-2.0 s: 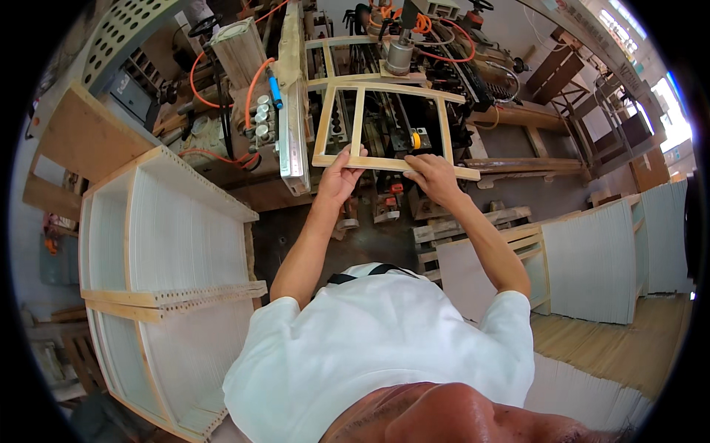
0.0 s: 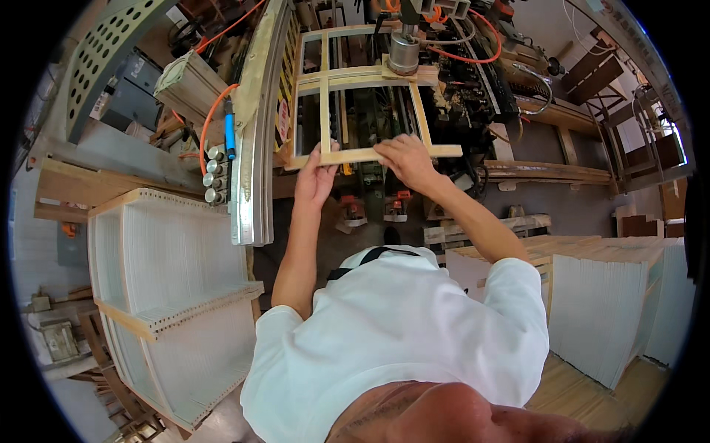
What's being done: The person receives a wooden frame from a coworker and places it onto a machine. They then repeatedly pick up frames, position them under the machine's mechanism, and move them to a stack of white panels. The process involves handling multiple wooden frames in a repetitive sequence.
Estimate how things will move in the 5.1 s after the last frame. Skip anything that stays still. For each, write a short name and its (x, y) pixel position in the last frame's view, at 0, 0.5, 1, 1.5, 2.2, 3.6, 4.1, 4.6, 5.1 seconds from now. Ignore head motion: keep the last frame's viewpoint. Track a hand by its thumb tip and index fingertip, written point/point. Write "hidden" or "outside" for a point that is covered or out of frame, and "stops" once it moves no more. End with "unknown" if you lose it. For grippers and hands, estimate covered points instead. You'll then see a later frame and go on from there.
light wooden frame with crossbars: (362, 54) (362, 54) (354, 56) (360, 104) (353, 239) (287, 298) (159, 341) (136, 239) (122, 255)
light wooden frame with crossbars: (364, 119) (359, 54) (353, 53) (350, 56) (351, 57) (351, 51) (339, 66) (366, 61) (366, 61)
left hand: (314, 149)/(325, 141) (347, 158)/(357, 153) (332, 87)/(352, 89) (353, 131)/(368, 127) (342, 283)/(354, 278) (337, 321)/(330, 313) (145, 405)/(137, 388) (98, 261)/(96, 273) (125, 254)/(111, 245)
right hand: (384, 159)/(379, 146) (373, 81)/(366, 77) (367, 84)/(359, 75) (367, 82)/(362, 78) (360, 80)/(350, 72) (360, 85)/(351, 67) (322, 103)/(320, 85) (411, 215)/(410, 208) (430, 245)/(432, 238)

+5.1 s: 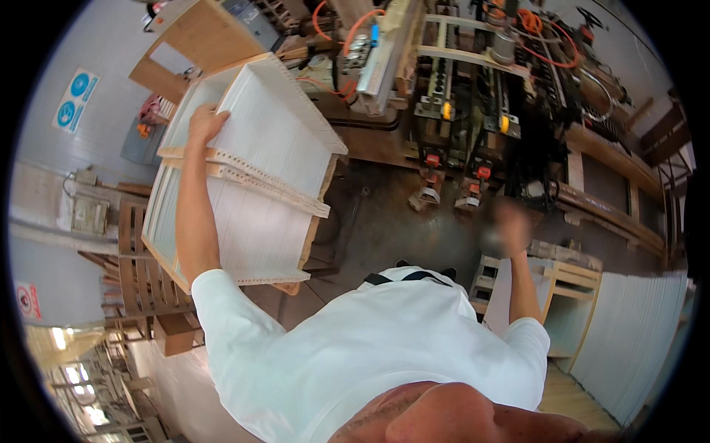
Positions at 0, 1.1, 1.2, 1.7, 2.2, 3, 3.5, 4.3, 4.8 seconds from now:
light wooden frame with crossbars: hidden hidden (679, 308) (557, 136) (499, 123) (469, 92) (470, 93) (466, 62) (467, 39)
left hand: (226, 113)/(213, 106) (472, 208)/(471, 200) (474, 205)/(474, 195) (534, 136)/(545, 150) (452, 128)/(464, 128) (417, 103)/(426, 102) (411, 110)/(420, 109) (420, 78)/(429, 80) (457, 73)/(467, 81)

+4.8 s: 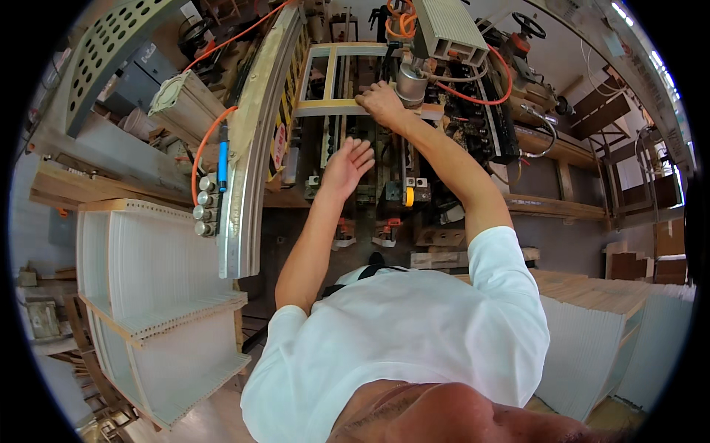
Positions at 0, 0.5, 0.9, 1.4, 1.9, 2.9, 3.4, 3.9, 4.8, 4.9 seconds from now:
light wooden frame with crossbars: (361, 82) (356, 103) (360, 109) (358, 108) (358, 145) (325, 297) (313, 306) (299, 294) (114, 328) (95, 280)
left hand: (347, 139)/(362, 142) (336, 129)/(352, 127) (356, 141)/(365, 136) (343, 136)/(349, 133) (348, 177)/(356, 174) (305, 315)/(310, 313) (310, 312)/(312, 312) (312, 314)/(312, 312) (101, 380)/(99, 362) (74, 325)/(84, 315)
right hand: (368, 105)/(365, 103) (365, 113)/(359, 104) (364, 108)/(358, 101) (360, 108)/(354, 101) (364, 107)/(358, 102) (355, 104)/(352, 103) (355, 102)/(353, 98) (357, 101)/(352, 96) (317, 183)/(316, 171) (328, 232)/(326, 222)

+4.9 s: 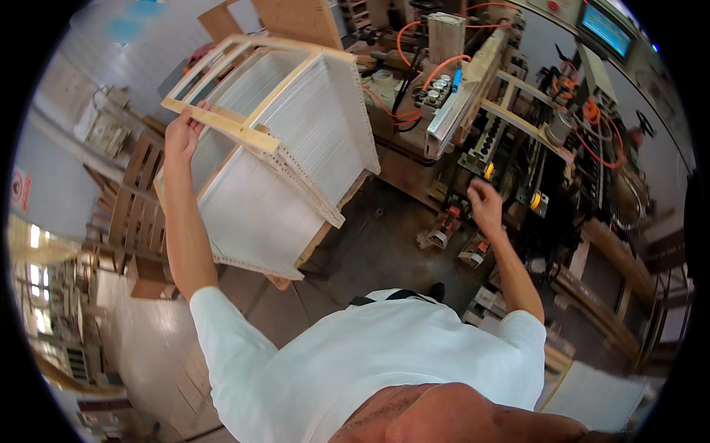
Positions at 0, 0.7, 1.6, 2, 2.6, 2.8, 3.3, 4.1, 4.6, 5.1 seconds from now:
light wooden frame with crossbars: (255, 89) (264, 79) (278, 79) stops
light wooden frame with crossbars: hidden hidden hidden outside (626, 417) (640, 313) (519, 173) (520, 160) (522, 140) (528, 104)
left hand: (188, 106)/(202, 112) (293, 77)/(278, 77) (457, 105)/(458, 86) (462, 285)/(468, 278) (453, 271)/(454, 265) (516, 282)/(519, 275) (486, 172)/(496, 173) (477, 164)/(484, 163) (489, 145)/(495, 146) (511, 138)/(514, 149)
right hand: (471, 192)/(473, 185) (465, 302)/(470, 298) (596, 327)/(608, 322) unknown

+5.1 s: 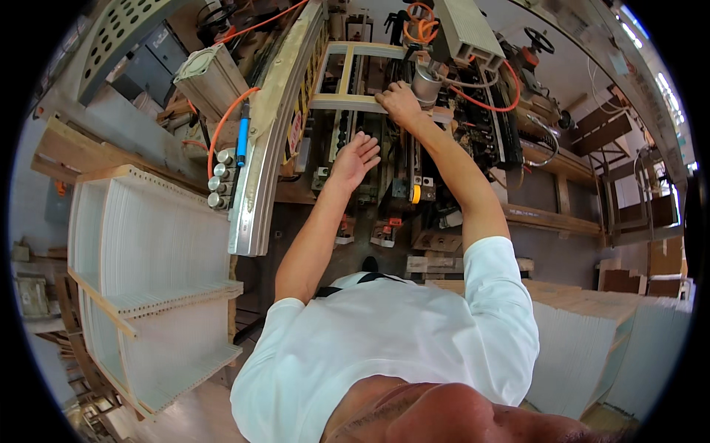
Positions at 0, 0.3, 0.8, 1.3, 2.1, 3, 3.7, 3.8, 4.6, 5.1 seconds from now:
light wooden frame with crossbars: (372, 80) (370, 82) (368, 144) (347, 249) (306, 284) (225, 330) (105, 216) (104, 217) (92, 226) (92, 226)
left hand: (360, 132)/(370, 137) (348, 103)/(364, 108) (362, 167)/(372, 169) (332, 294)/(346, 291) (306, 287)/(310, 286) (267, 374)/(263, 363) (63, 258)/(73, 266) (63, 259)/(72, 271) (62, 299)/(46, 292) (104, 387)/(108, 376)
right hand: (389, 105)/(385, 102) (381, 108)/(377, 100) (380, 111)/(374, 98) (374, 103)/(370, 98) (361, 103)/(354, 96) (373, 102)/(367, 81) (369, 252)/(372, 242) (376, 257)/(378, 247) (408, 285)/(408, 278) (396, 272)/(396, 267)

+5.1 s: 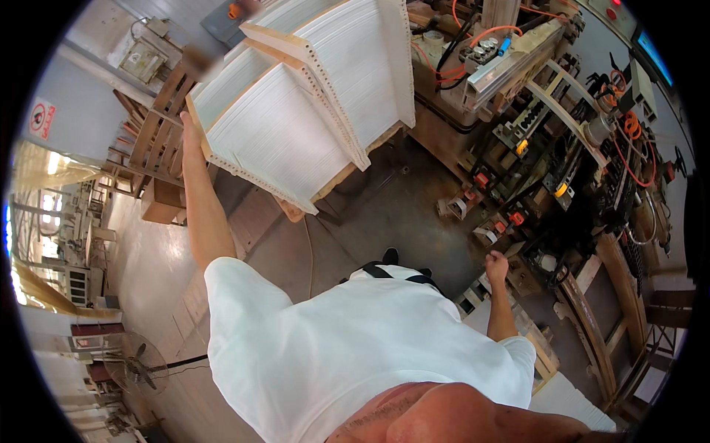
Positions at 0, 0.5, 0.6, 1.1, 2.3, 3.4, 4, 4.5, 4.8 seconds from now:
light wooden frame with crossbars: hidden hidden hidden outside (552, 141) (557, 142) (577, 104) stops
left hand: (186, 107)/(194, 112) (301, 192)/(307, 195) (341, 206)/(343, 212) (432, 191)/(430, 194) (517, 140)/(526, 144) (522, 134)/(530, 138) (544, 129)/(549, 141) (546, 102)/(554, 119) (539, 117)/(549, 127)
right hand: (490, 257)/(492, 255) (585, 267)/(595, 262) (630, 314)/(641, 311) outside (538, 182)/(547, 173) (545, 174)/(552, 164) (574, 127)/(575, 128) (566, 123)/(568, 119) (565, 124)/(565, 119)

